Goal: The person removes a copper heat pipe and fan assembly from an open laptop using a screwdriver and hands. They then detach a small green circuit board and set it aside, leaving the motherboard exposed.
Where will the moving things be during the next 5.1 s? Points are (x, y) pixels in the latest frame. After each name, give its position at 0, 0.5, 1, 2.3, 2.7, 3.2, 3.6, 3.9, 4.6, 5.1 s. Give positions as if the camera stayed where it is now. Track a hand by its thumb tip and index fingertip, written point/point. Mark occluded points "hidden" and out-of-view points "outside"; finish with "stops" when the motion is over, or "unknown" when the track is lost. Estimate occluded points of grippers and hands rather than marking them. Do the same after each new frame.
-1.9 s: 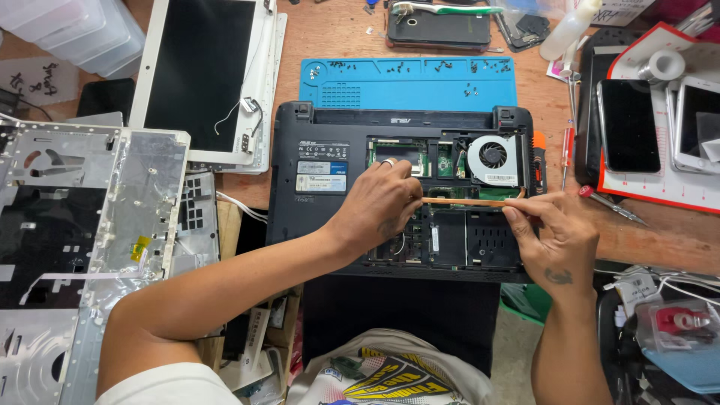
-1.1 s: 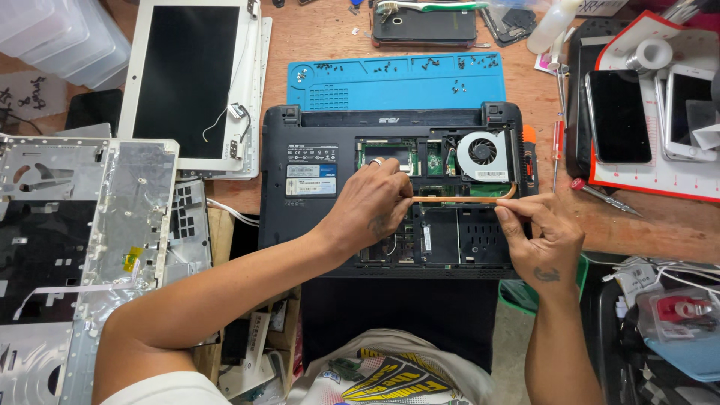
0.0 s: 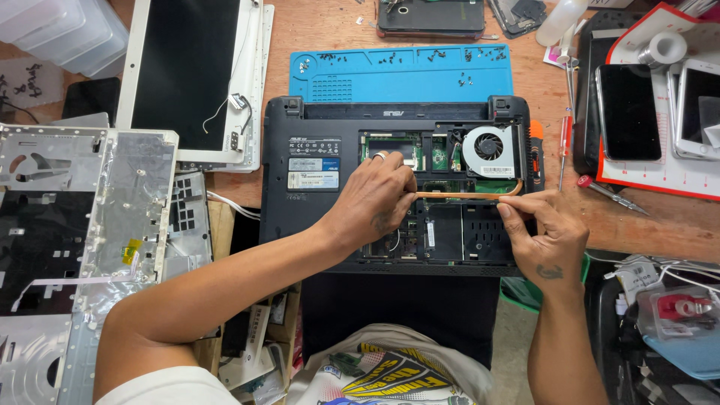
copper heat pipe and fan assembly: (472, 196) (447, 194) (424, 194) (409, 193) (450, 187) (407, 195) stops
left hand: (414, 198)/(406, 196) (362, 172)/(363, 166) (373, 194)/(367, 189) (374, 190)/(365, 186) (371, 190)/(363, 184) (398, 128)/(391, 133) (426, 64)/(424, 71) (358, 177)/(356, 172) (364, 185)/(361, 173) (362, 182)/(359, 169)
right hand: (502, 203)/(505, 195) (465, 206)/(468, 190) (434, 199)/(434, 186) (415, 193)/(411, 178) (520, 157)/(521, 146) (563, 202)/(575, 188) (573, 201)/(583, 185) (593, 195)/(595, 183) (474, 172)/(486, 167) (400, 170)/(411, 161)

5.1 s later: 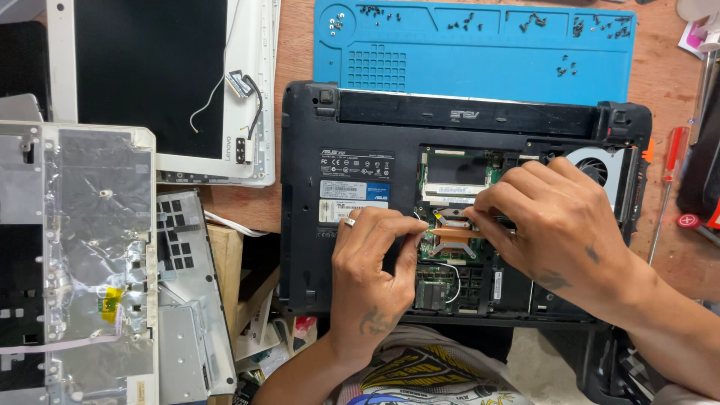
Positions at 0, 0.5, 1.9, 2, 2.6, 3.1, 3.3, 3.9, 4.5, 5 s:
left hand: (419, 238)/(420, 227) (419, 241)/(419, 232) (419, 247)/(418, 242) (419, 248)/(419, 242) (416, 250)/(417, 245) (418, 247)/(419, 241) (418, 248)/(419, 242) (414, 249)/(416, 241) (422, 252)/(425, 243) (449, 249)/(452, 242)
right hand: (469, 217)/(489, 211) (473, 225)/(490, 219) (476, 247)/(454, 229) (484, 247)/(454, 229) (499, 240)/(459, 227) (502, 244)/(492, 227) (488, 233)/(491, 225) (462, 227)/(469, 223) (615, 301)/(629, 292) (670, 277)/(686, 261)

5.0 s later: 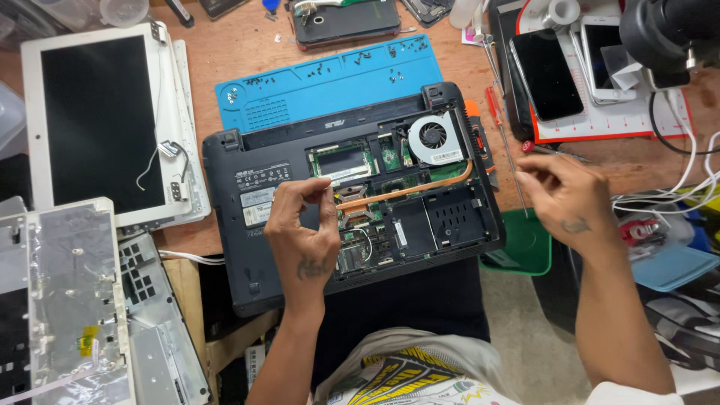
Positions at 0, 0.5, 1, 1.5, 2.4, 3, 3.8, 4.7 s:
orange and black opener tool: (478, 133) (484, 130) (508, 121) (466, 170) (394, 171) (370, 165) (354, 182) (342, 196)
left hand: (329, 192)/(327, 185) (324, 195)/(323, 187) (319, 198)/(318, 189) (309, 195)/(307, 187) (308, 193)/(306, 185) (313, 190)/(311, 183) (314, 189)/(313, 182) (343, 201)/(331, 189)
right hand: (522, 175)/(525, 159) (493, 163)/(501, 134) (512, 150)/(522, 129) (415, 189)/(408, 163) (368, 195)/(364, 181) (373, 190)/(360, 176) (388, 194)/(347, 189) (369, 202)/(342, 192)

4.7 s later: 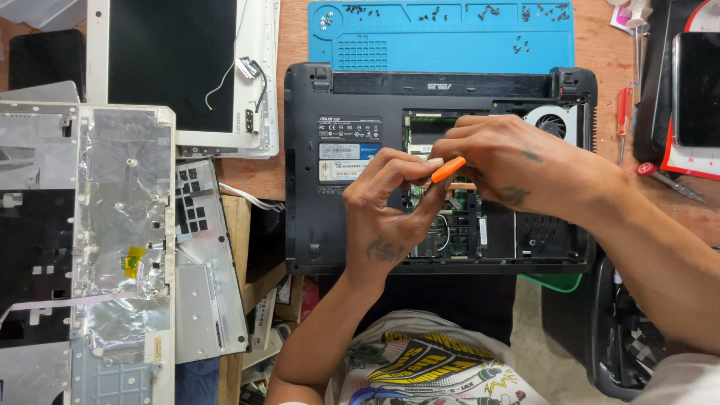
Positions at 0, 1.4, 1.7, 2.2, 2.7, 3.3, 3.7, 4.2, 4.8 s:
orange and black opener tool: (443, 173) (520, 138) (521, 135) (514, 134) (509, 137) (505, 146) (490, 145) stops
left hand: (447, 181)/(440, 163) (403, 179)/(425, 166) (402, 175)/(423, 165) (399, 173)/(423, 165) (397, 173)/(422, 165) (397, 173)/(421, 165) (397, 173)/(421, 166) (395, 173)/(419, 165) (423, 188)/(425, 177)
right hand: (468, 187)/(444, 168) (468, 169)/(482, 146) (477, 168)/(479, 143) (469, 168)/(492, 133) (458, 167)/(490, 136) (454, 170)/(485, 141) (446, 172)/(472, 139) (457, 184)/(457, 148) (461, 179)/(460, 148)

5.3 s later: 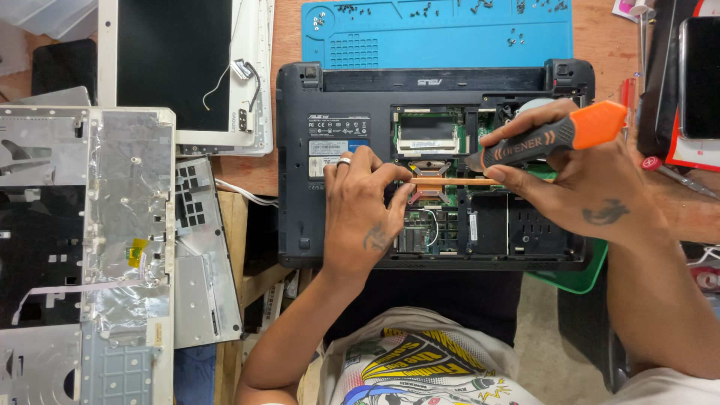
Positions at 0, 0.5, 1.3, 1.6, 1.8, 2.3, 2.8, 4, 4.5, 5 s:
copper heat pipe and fan assembly: (477, 181) (477, 181) (477, 181) (477, 181) (477, 181) (477, 181) (496, 172) (496, 183) stops
orange and black opener tool: (546, 139) (582, 152) (580, 147) (596, 151) (614, 152) (646, 194) (660, 149) (584, 163) (580, 160) (583, 165)
left hand: (413, 187)/(407, 179) (413, 183)/(407, 179) (406, 169)/(406, 167) (399, 163)/(405, 155) (399, 162)/(405, 155) (412, 164)/(406, 156) (414, 164)/(409, 159) (413, 171)/(406, 166) stops
right hand: (488, 174)/(499, 143) (522, 179)/(539, 144) (523, 178)/(523, 150) (552, 183)/(555, 155) (613, 163)/(600, 146) (666, 184)/(636, 187) (623, 164)/(606, 170) (546, 194)/(554, 165) stops

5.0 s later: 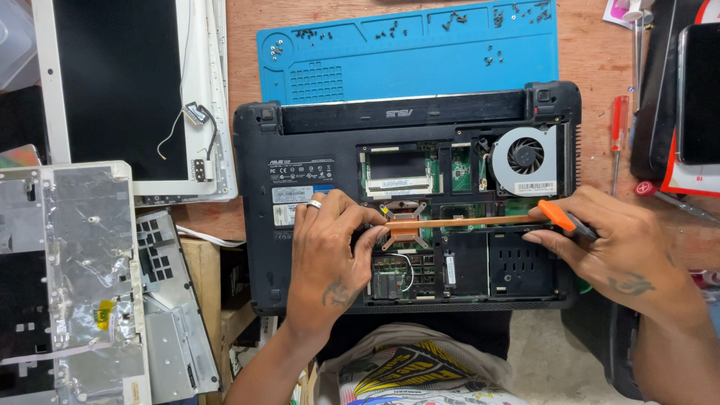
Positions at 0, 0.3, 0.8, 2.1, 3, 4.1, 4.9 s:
copper heat pipe and fan assembly: (481, 222) (484, 221) (483, 215) (487, 231) (472, 233) (504, 290) (356, 117)
orange and black opener tool: (568, 222) (569, 221) (584, 208) (623, 225) (623, 225) (623, 225) hidden
left hand: (385, 227)/(379, 224) (386, 228)/(380, 223) (389, 227)/(382, 224) (392, 244)/(387, 242) (391, 247)/(389, 241) (410, 375)/(405, 373) (192, 383)/(170, 363)
right hand: (531, 242)/(542, 208) (529, 240)/(539, 206) (544, 232)/(546, 197) (529, 253)/(547, 230) (507, 233)/(514, 220) (567, 266)/(566, 269) (332, 133)/(332, 117)

